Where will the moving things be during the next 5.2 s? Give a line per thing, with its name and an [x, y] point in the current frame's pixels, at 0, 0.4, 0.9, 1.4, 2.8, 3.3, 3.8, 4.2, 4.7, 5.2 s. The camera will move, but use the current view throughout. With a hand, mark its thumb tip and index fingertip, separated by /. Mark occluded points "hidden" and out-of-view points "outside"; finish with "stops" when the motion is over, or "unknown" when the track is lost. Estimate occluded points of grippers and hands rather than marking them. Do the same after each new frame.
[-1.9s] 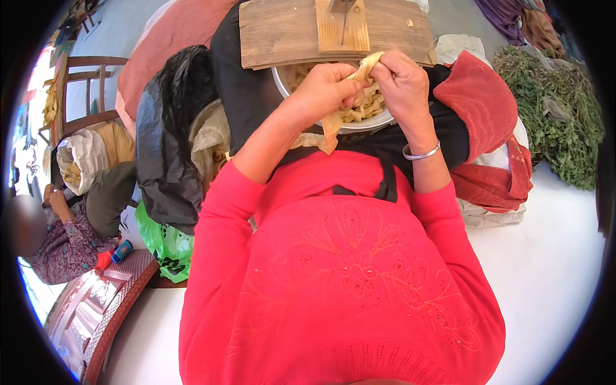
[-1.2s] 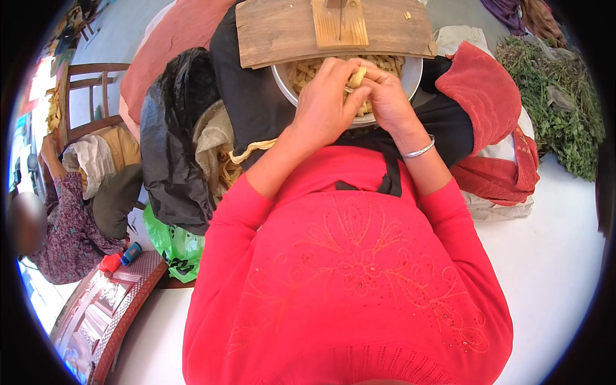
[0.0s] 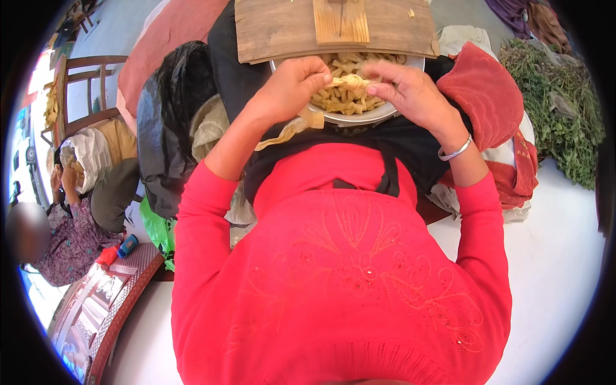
pale yellow tofu skin strip: [342, 83] [348, 79] [302, 64] [299, 69] [348, 86] [347, 76] [359, 98] [387, 80] [365, 85] [390, 91]
small knotted tofu skin piece: hidden hidden hidden [359, 36] [373, 63] [370, 82] hidden hidden hidden hidden
left hand: [330, 78]/[325, 84] [346, 68]/[341, 78] [325, 18]/[328, 21] [318, 19]/[324, 19] [361, 92]/[365, 93] [359, 84]/[357, 85] [378, 98]/[378, 105] [390, 102]/[390, 69] [361, 80]/[360, 95] [383, 50]/[384, 75]
right hand: [371, 87]/[375, 75] [369, 88]/[367, 84] [364, 20]/[358, 23] [369, 39]/[360, 31] [388, 70]/[389, 75] [384, 85]/[390, 87] [368, 98]/[369, 75] [382, 85]/[378, 90] [376, 73]/[376, 53] [377, 105]/[355, 112]

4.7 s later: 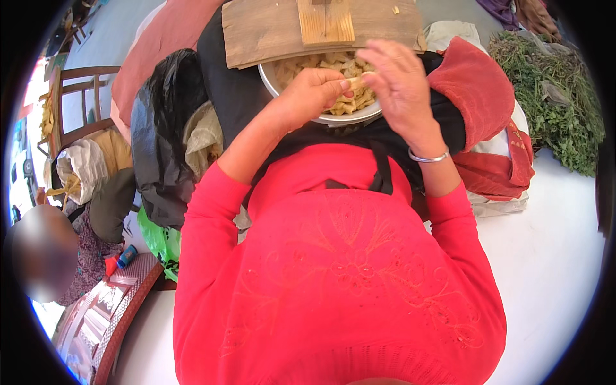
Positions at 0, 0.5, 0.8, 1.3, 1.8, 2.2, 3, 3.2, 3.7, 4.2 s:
pale yellow tofu skin strip: [354, 85] [377, 87] [380, 34] [358, 66] [357, 71] [353, 59] [361, 54] [368, 55] [380, 82] [359, 64]
left hand: [350, 80]/[350, 95] [368, 47]/[371, 73] [369, 59]/[383, 39] [341, 74]/[344, 67] [358, 78]/[360, 61] [336, 63]/[341, 74] [352, 72]/[350, 62] [359, 72]/[357, 60] [370, 70]/[367, 75] [355, 55]/[352, 62]
right hand: [365, 72]/[364, 53] [364, 101]/[342, 109] [368, 32]/[361, 14] [348, 65]/[346, 69] [351, 73]/[343, 67] [363, 53]/[359, 45] [367, 63]/[368, 48] [378, 65]/[379, 49] [393, 72]/[389, 66] [373, 59]/[364, 59]

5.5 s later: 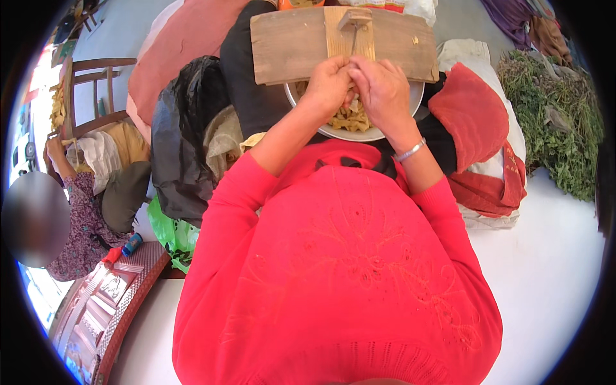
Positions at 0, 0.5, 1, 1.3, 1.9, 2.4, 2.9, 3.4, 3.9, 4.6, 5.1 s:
pale yellow tofu skin strip: [254, 141] [386, 108] [373, 93] [370, 101] [377, 97] [358, 91] [344, 55] [362, 83] [387, 77] [370, 103] [373, 92]
left hand: [356, 65]/[362, 69] [370, 77]/[380, 93] [361, 102]/[362, 98] [363, 107]/[371, 92] [355, 109]/[355, 119] [349, 86]/[345, 95] [335, 47]/[331, 48] [357, 73]/[359, 85] [383, 93]/[390, 94] [367, 113]/[372, 94] [364, 87]/[369, 102]
right hand: [352, 73]/[356, 67] [375, 105]/[358, 104] [371, 93]/[373, 95] [372, 95]/[355, 97] [400, 82]/[394, 76] [378, 84]/[373, 89] [370, 53]/[367, 52] [368, 67]/[371, 71] [379, 70]/[372, 60] [373, 100]/[357, 104] [383, 89]/[381, 83]

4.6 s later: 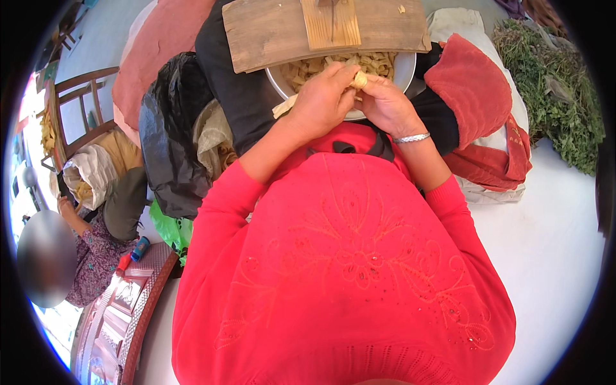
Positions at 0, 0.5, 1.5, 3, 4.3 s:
pale yellow tofu skin strip: [358, 80] [360, 68] [345, 86] [337, 76] [349, 68]
left hand: [355, 91]/[359, 70] [349, 64]/[357, 79] [336, 91]/[324, 92] [327, 58]/[323, 68] [348, 84]/[349, 88]
right hand: [361, 77]/[344, 82] [370, 64]/[367, 57] [360, 86]/[358, 82] [351, 67]/[353, 71] [351, 67]/[343, 59]

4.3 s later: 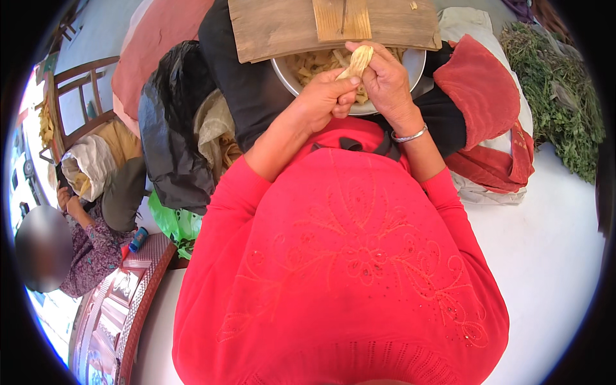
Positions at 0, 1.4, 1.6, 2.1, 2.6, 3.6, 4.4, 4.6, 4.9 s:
pale yellow tofu skin strip: [358, 62] [351, 69] [356, 63] [377, 65] [364, 61] [358, 93] [347, 22] [345, 21] [368, 37]
left hand: [357, 78]/[358, 82] [356, 80]/[354, 62] [356, 65]/[357, 71] [367, 75]/[376, 79] [335, 67]/[342, 58] [340, 96]/[348, 103] [328, 16]/[331, 18] [331, 13]/[328, 13] [297, 2]/[295, 3]
right hand: [360, 61]/[352, 52] [353, 73]/[345, 68] [361, 70]/[357, 66] [391, 50]/[382, 48] [391, 64]/[384, 53] [377, 88]/[373, 90] [370, 27]/[363, 23] [366, 22]/[361, 18] [378, 47]/[370, 32]

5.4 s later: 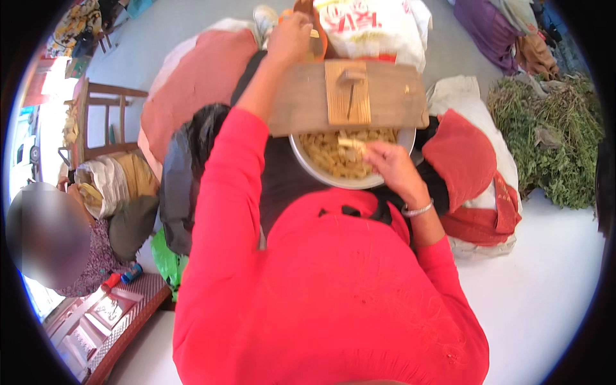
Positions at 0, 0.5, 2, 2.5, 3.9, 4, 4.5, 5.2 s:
pale yellow tofu skin strip: [352, 145] [349, 160] hidden hidden hidden hidden hidden hidden
pale yellow tofu skin strip: hidden hidden hidden [251, 227] [265, 184] [260, 189] [324, 201] [346, 168]
left hand: [309, 23]/[303, 20] [362, 170]/[357, 162] [246, 207]/[244, 203] [324, 207]/[322, 212] [127, 215]/[155, 203] [114, 223]/[135, 207] [192, 203]/[189, 206] [311, 177]/[316, 168]
right hand: [367, 154]/[369, 156] [363, 168]/[373, 170] [361, 176]/[357, 161] [333, 186]/[323, 166] [379, 124]/[381, 117] [399, 124]/[400, 119] [459, 168]/[458, 159] [374, 174]/[385, 178]

